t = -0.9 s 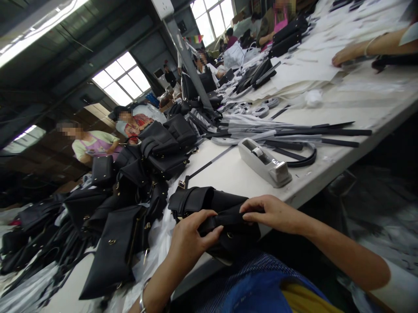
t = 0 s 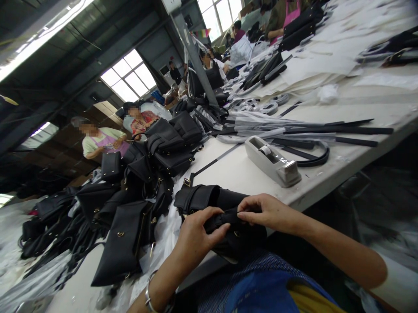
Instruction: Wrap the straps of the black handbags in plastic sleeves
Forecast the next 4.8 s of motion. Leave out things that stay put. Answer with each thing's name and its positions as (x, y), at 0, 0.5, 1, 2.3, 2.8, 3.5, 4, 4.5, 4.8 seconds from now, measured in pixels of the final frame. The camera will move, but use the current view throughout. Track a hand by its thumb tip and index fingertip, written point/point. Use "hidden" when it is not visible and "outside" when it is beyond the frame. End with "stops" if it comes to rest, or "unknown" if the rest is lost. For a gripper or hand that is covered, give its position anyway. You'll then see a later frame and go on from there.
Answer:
black handbag with buckled strap: (221, 219) (222, 221) (224, 218) (217, 225) (214, 226) (217, 228) (219, 226) (221, 228) (202, 234)
left hand: (226, 224)/(225, 214) (232, 220)/(226, 219) (229, 226)/(225, 212) (223, 228)/(220, 216) (221, 232)/(220, 221) (223, 234)/(221, 221) (222, 228)/(219, 218) (219, 233)/(217, 209) (194, 241)/(200, 228)
right hand: (238, 215)/(239, 218) (237, 220)/(236, 218) (248, 230)/(240, 228) (229, 226)/(230, 229) (229, 230)/(231, 224) (230, 231)/(229, 226) (267, 232)/(268, 234) (256, 232)/(249, 218) (219, 241)/(206, 213)

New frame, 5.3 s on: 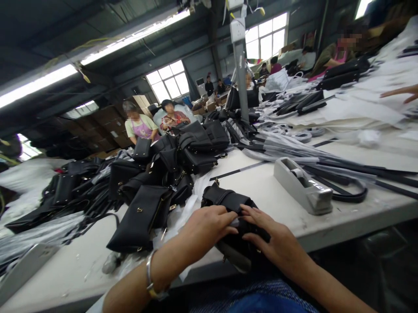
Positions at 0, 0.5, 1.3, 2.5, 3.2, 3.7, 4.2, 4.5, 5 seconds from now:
black handbag with buckled strap: (234, 224) (236, 225) (226, 227) (193, 236) (232, 215) (223, 222) (220, 218) (216, 217) (221, 231)
left hand: (235, 231)/(236, 219) (214, 225)/(211, 204) (242, 198)/(246, 203) (179, 259)/(183, 258) (216, 185)/(216, 173) (188, 186)/(189, 175) (179, 188)/(186, 177) (184, 189)/(192, 179) (207, 201)/(212, 185)
right hand: (247, 232)/(241, 207) (257, 215)/(255, 191) (252, 200)/(234, 185) (227, 246)/(194, 209) unknown

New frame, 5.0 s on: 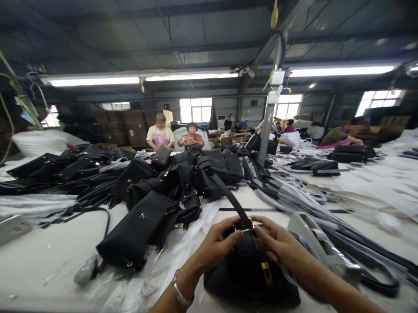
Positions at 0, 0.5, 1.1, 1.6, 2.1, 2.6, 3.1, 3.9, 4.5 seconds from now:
left hand: (243, 231)/(247, 215) (264, 245)/(265, 229) (260, 242)/(264, 223) (262, 241)/(263, 219) (263, 237)/(266, 225) (266, 245)/(273, 236) (261, 241)/(264, 223) (259, 244)/(261, 221) (253, 249)/(253, 233)
right hand: (254, 226)/(247, 223) (280, 199)/(263, 203) (305, 226)/(291, 216) (283, 240)/(272, 230) (288, 227)/(281, 228) (287, 227)/(280, 232) (293, 228)/(287, 227) (267, 245)/(261, 237) (361, 204)/(351, 195)

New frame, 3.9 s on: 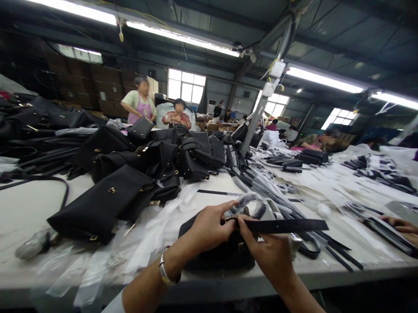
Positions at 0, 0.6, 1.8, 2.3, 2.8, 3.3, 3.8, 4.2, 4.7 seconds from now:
black handbag with buckled strap: (222, 245) (220, 245) (221, 246) (220, 247) (216, 242) (211, 250) (221, 248) (221, 245) (215, 246)
left hand: (234, 222)/(238, 202) (228, 226)/(231, 212) (220, 220)/(220, 209) (220, 221)/(219, 221) (156, 203)/(160, 200) (186, 182)/(196, 183) (237, 242)/(237, 223) (251, 252)/(242, 239) (208, 223)/(212, 214)
right hand: (241, 223)/(237, 216) (328, 192)/(321, 185) (245, 215)/(247, 224) (223, 223)/(218, 212) (231, 217)/(228, 209) (211, 218)/(205, 209) (233, 176)/(228, 184) (244, 145)/(235, 155) (281, 157)/(271, 168)

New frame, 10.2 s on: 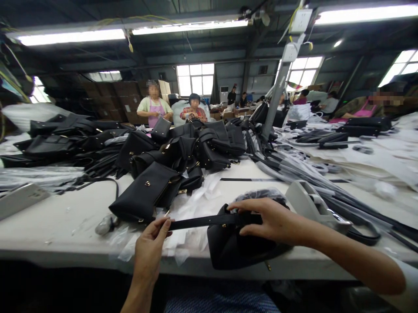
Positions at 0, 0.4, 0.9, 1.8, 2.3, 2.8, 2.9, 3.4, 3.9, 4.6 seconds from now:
black handbag with buckled strap: (246, 238) (251, 239) (259, 237) (269, 242) (273, 240) (275, 235) (274, 235) (269, 221) (257, 223) (248, 224)
left hand: (170, 220)/(168, 218) (221, 217)/(225, 206) (247, 213)/(248, 217) (259, 205)/(260, 217) (265, 198)/(267, 210) (267, 188)/(260, 203) (265, 189)/(265, 204) (259, 178)/(259, 176) (246, 194)/(247, 190) (238, 231)/(240, 226)
right hand: (242, 231)/(229, 211) (249, 224)/(234, 190) (256, 223)/(246, 203) (270, 220)/(253, 198) (267, 200)/(253, 180) (281, 180)/(264, 178) (283, 172)/(268, 172) (257, 136)/(248, 132) (254, 223)/(249, 208) (244, 220)/(250, 232)

